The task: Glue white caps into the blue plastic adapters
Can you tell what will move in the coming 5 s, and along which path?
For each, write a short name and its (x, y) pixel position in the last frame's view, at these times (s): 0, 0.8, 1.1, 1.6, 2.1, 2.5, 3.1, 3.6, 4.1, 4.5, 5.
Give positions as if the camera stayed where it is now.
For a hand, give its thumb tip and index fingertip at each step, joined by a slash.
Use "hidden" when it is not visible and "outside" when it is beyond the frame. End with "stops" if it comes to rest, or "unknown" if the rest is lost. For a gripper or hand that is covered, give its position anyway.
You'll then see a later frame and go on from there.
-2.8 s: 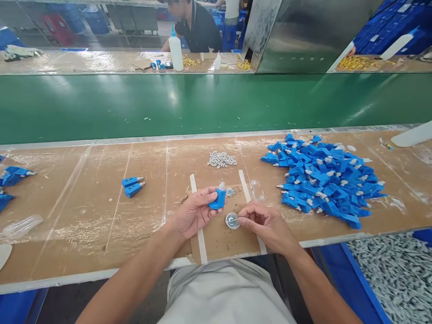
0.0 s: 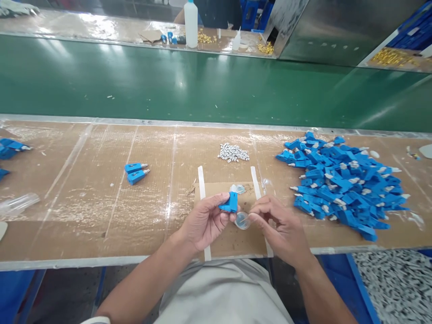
blue plastic adapter: (230, 202) (218, 201) (220, 198) (234, 202) (232, 203) (231, 204) (233, 206) (234, 214) (234, 211) (236, 214) (190, 190)
thin wooden glue stick: (247, 217) (229, 192) stops
left hand: (228, 196)/(233, 201) (217, 193)/(217, 196) (217, 193)/(217, 195) (232, 188)/(238, 189) (232, 193)/(237, 194) (232, 196)/(237, 195) (235, 197)/(237, 199) (234, 202)/(239, 204) (236, 200)/(238, 204) (246, 203)/(240, 210) (139, 172)/(126, 161)
right hand: (254, 214)/(253, 217) (246, 157)/(243, 162) (247, 157)/(245, 161) (249, 190)/(247, 196) (241, 194)/(238, 199) (242, 195)/(240, 202) (241, 197)/(241, 204) (243, 202)/(244, 213) (246, 202)/(238, 190) (245, 204)/(232, 193) (289, 159)/(286, 149)

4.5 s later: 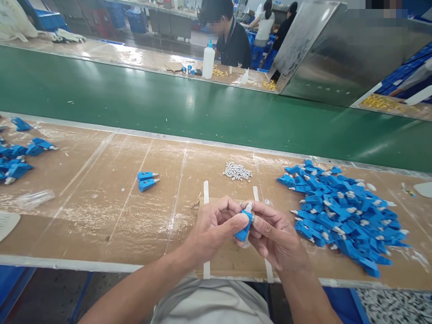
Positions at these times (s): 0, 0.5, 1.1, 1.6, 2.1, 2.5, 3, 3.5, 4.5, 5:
blue plastic adapter: (244, 225) (202, 200) (168, 179) stops
blue plastic adapter: hidden (289, 177) (264, 194) (224, 209) (227, 217) (246, 231) (248, 237) (245, 235) (214, 219) hidden
thin wooden glue stick: (233, 208) (233, 208) (241, 222) (248, 235) (247, 236) (270, 226) (257, 226) (255, 226) (233, 206) (233, 206)
left hand: (253, 216)/(247, 223) (156, 179)/(146, 168) (260, 195)/(263, 198) (223, 197)/(228, 195) (230, 211)/(229, 210) (246, 226)/(252, 226) (250, 228)/(258, 233) (249, 227)/(258, 232) (216, 212)/(223, 213) unknown
right hand: (251, 218)/(239, 207) (292, 182)/(289, 173) (273, 204)/(263, 200) (253, 234)/(254, 238) (253, 239)/(252, 244) (282, 225)/(281, 225) (270, 225)/(268, 226) (265, 228)/(265, 229) (233, 177)/(229, 180) (236, 174)/(234, 175)

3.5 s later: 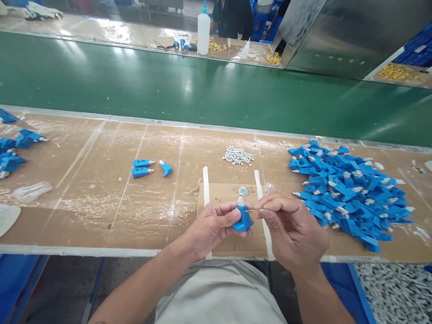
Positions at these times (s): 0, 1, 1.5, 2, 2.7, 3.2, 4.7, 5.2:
blue plastic adapter: (242, 219) (213, 206) hidden hidden (240, 210) (235, 209) (153, 162) (154, 166)
blue plastic adapter: hidden hidden hidden hidden hidden hidden (299, 162) (287, 163)
thin wooden glue stick: (253, 210) (231, 191) (231, 191) (231, 191) (231, 191) (231, 191) (231, 191) hidden
left hand: (247, 211)/(257, 215) (213, 198)/(221, 198) unknown
right hand: (264, 210)/(263, 212) (231, 161)/(227, 165) (233, 159)/(231, 160) (265, 175)/(254, 181) (255, 206)/(250, 208) (245, 203)/(242, 207) (291, 171)/(290, 162) (294, 160)/(289, 162)

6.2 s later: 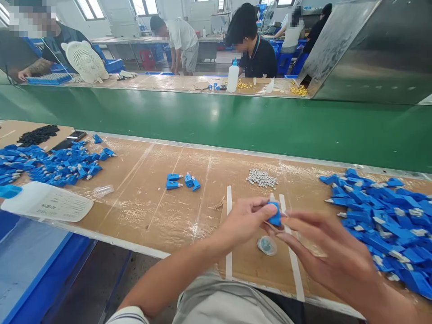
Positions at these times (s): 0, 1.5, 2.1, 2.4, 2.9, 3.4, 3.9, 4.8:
blue plastic adapter: (273, 213) (260, 230) (269, 235) (267, 235) (250, 224) (237, 221) (232, 218) (252, 210)
thin wooden glue stick: hidden (297, 233) (281, 229) (279, 230) (287, 232) (254, 209) stops
left hand: (282, 204)/(284, 212) (261, 222)/(267, 229) (269, 227)/(277, 238) (268, 227)/(276, 237) (251, 219)/(255, 223) (236, 217)/(240, 220) (232, 213)/(237, 219) (252, 205)/(261, 208)

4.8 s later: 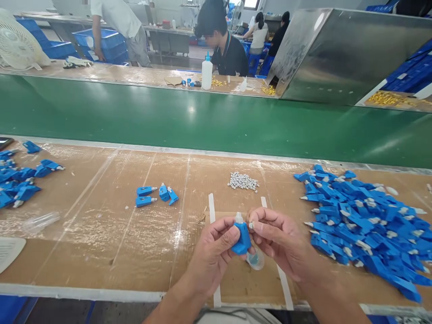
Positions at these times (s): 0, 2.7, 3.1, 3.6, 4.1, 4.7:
blue plastic adapter: (241, 237) (153, 184) stops
blue plastic adapter: hidden (298, 166) (274, 222) (224, 225) (221, 227) (230, 236)
thin wooden glue stick: (241, 224) (241, 224) (250, 235) (261, 249) (257, 253) (264, 256)
right hand: (252, 223)/(253, 232) (292, 162)/(292, 156) (274, 228)/(263, 213) (266, 250)/(262, 244) (258, 253)/(252, 254) (268, 250)/(267, 257)

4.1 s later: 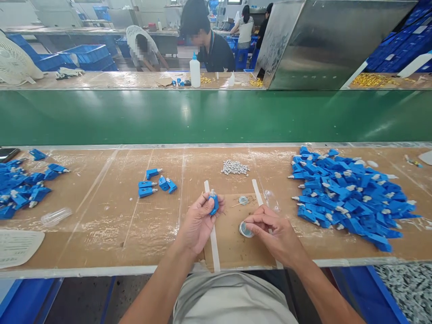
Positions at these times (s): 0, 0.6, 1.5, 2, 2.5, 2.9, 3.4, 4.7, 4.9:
blue plastic adapter: (213, 203) (220, 209) (241, 222) (241, 223) (235, 221) (220, 214) (213, 218) (221, 212) (224, 209)
thin wooden glue stick: (247, 224) (252, 225) (253, 212) (251, 213) (250, 215) (255, 223) (233, 204) stops
left hand: (215, 199)/(217, 196) (221, 203)/(224, 201) (241, 213)/(250, 219) (241, 214)/(250, 220) (235, 213)/(242, 219) (219, 209)/(225, 211) (213, 212)/(219, 210) (220, 205)/(225, 203) (224, 202)/(230, 200)
right hand: (247, 223)/(243, 226) (255, 219)/(255, 226) (261, 209)/(260, 211) (258, 214)/(256, 217) (260, 217)/(259, 217) (260, 219)/(259, 214) (252, 173)/(245, 174) (259, 176)/(253, 179) (261, 183)/(256, 181)

